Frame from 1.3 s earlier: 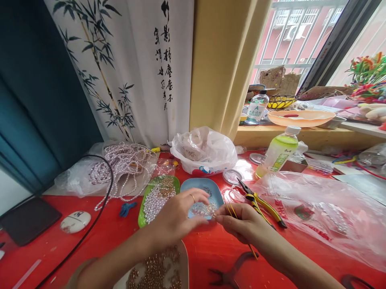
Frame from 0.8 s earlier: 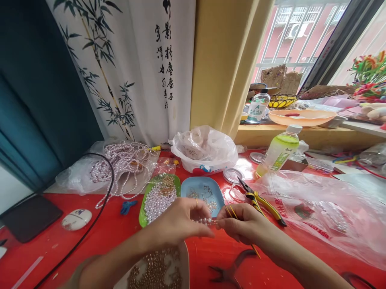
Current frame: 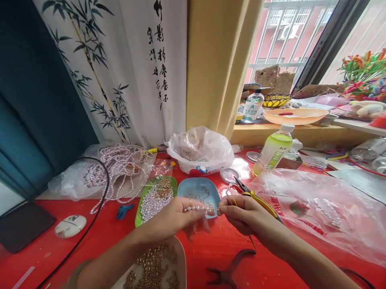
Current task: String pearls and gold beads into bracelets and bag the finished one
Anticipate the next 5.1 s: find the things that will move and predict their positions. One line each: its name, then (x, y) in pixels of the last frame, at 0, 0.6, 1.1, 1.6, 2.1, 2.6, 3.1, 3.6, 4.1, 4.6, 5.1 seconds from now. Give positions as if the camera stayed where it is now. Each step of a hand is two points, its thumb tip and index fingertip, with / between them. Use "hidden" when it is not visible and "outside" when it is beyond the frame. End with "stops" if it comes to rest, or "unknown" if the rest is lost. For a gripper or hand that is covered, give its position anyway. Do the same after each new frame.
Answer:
pearl and gold bead bracelet: (199, 210) (205, 218) (205, 220) (207, 216) (208, 217) (206, 234) (203, 218) (202, 214) (199, 212) (208, 215) (200, 213)
yellow tweezers: (241, 221) (249, 226) (249, 225) (248, 223) (247, 223) (233, 224) (239, 203) (243, 224) (247, 249) stops
left hand: (210, 211)/(213, 225) (206, 206)/(215, 220) (206, 206)/(212, 222) (207, 222)/(218, 238) (209, 218)/(215, 231) (210, 213)/(216, 247) (205, 205)/(208, 222) (202, 207)/(210, 211) (203, 205)/(211, 203) (202, 215)/(209, 215) (205, 219)/(207, 200)
right hand: (219, 205)/(225, 217) (219, 213)/(224, 230) (220, 211)/(225, 227) (223, 201)/(237, 222) (221, 207)/(235, 226) (211, 226)/(208, 235) (222, 206)/(222, 214) (231, 230)/(225, 236) (211, 197)/(203, 189) (226, 185)/(213, 192) (211, 205)/(208, 218)

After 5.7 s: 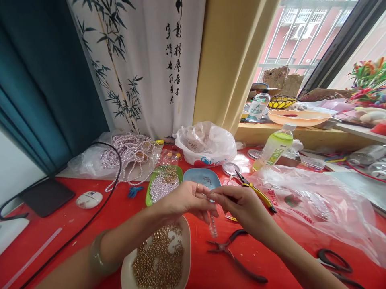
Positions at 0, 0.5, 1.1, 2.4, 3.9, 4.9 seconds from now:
pearl and gold bead bracelet: (212, 221) (192, 202) (193, 201) (192, 202) (191, 197) (189, 199)
left hand: (220, 207)/(218, 205) (201, 185)/(199, 186) (200, 183)/(199, 185) (200, 184)/(199, 187) (198, 177)/(196, 181) (197, 180)/(196, 182)
right hand: (210, 195)/(212, 210) (210, 233)/(198, 235) (205, 223)/(202, 230) (210, 213)/(215, 214) (205, 212)/(204, 218) (217, 219)/(214, 216)

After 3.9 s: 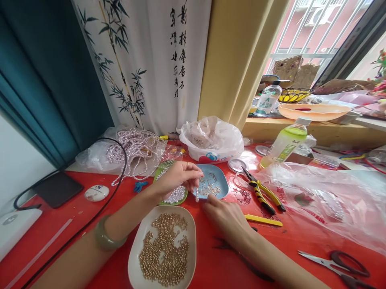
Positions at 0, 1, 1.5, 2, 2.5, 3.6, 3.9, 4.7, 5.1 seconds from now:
pearl and gold bead bracelet: (197, 193) (194, 195) (195, 198) (200, 202) (197, 203) (198, 200) stops
left hand: (204, 173)/(203, 177) (203, 176)/(202, 178) (205, 179)/(203, 181) (208, 184)/(208, 186) stops
right hand: (211, 208)/(210, 215) (223, 216)/(220, 213) (223, 212)/(222, 220) (220, 192)/(215, 186) (221, 192)/(223, 196) (216, 190)/(219, 201) stops

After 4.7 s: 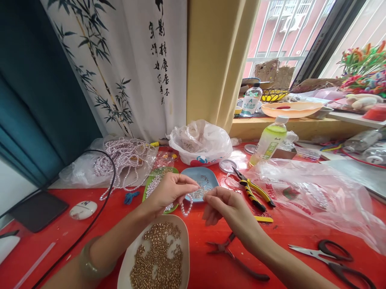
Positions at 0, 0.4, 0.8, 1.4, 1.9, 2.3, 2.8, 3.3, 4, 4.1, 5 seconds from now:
pearl and gold bead bracelet: (187, 205) (187, 204) (187, 205) (187, 206) (187, 207) (189, 206) (196, 209) (197, 208) (199, 208) stops
left hand: (199, 187)/(198, 190) (199, 187)/(198, 189) (199, 187)/(199, 191) (199, 187)/(201, 190) (200, 186)/(200, 191) (200, 184)/(204, 188) (200, 184)/(206, 185) (199, 185)/(207, 189) (202, 185)/(210, 185) (202, 185)/(210, 185) (204, 187)/(208, 191)

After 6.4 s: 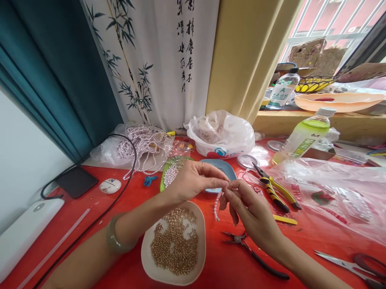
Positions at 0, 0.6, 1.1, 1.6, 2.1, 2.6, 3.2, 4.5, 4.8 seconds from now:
pearl and gold bead bracelet: (218, 206) (223, 211) (240, 209) hidden hidden hidden hidden hidden hidden
white tray of gold beads: (174, 242) (174, 242) (174, 242) (174, 242) (174, 242) (186, 223) (189, 220) (187, 218) (187, 218)
small clear bag of gold findings: (180, 151) (180, 151) (180, 151) (180, 151) (180, 151) (180, 151) (180, 151) (173, 150) (163, 149)
left hand: (230, 184)/(228, 181) (224, 173)/(220, 176) (225, 180)/(219, 184) (221, 179)/(216, 182) (174, 256)/(181, 231) (186, 259)/(190, 252) (192, 207)/(198, 206) (168, 162)/(164, 162) (164, 157)/(162, 160)
right hand: (227, 191)/(224, 196) (226, 190)/(213, 186) (232, 193)/(223, 188) (225, 199)/(222, 194) (214, 208)/(217, 224) (206, 218)/(210, 234) (210, 204)/(209, 216) (219, 201)/(217, 203) (220, 203)/(219, 203)

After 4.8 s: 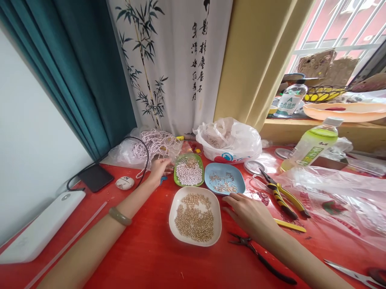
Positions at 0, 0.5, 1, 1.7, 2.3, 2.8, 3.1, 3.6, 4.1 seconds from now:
small clear bag of gold findings: (173, 152) (171, 150) (190, 169) (186, 170) (182, 177) (182, 174) (186, 167) (179, 151) hidden
left hand: (174, 159)/(172, 162) (172, 151)/(172, 150) (188, 165)/(189, 164) (188, 179)/(189, 171) (175, 177)/(178, 171) (175, 172)/(177, 170) (179, 170)/(180, 167) (174, 155)/(173, 154) unknown
right hand: (227, 205)/(226, 206) (229, 198)/(228, 199) (214, 164)/(211, 160) (211, 162)/(209, 164) (206, 188)/(203, 190) (209, 187)/(208, 186) (212, 186)/(209, 186) (218, 180)/(216, 180) (241, 181)/(238, 183)

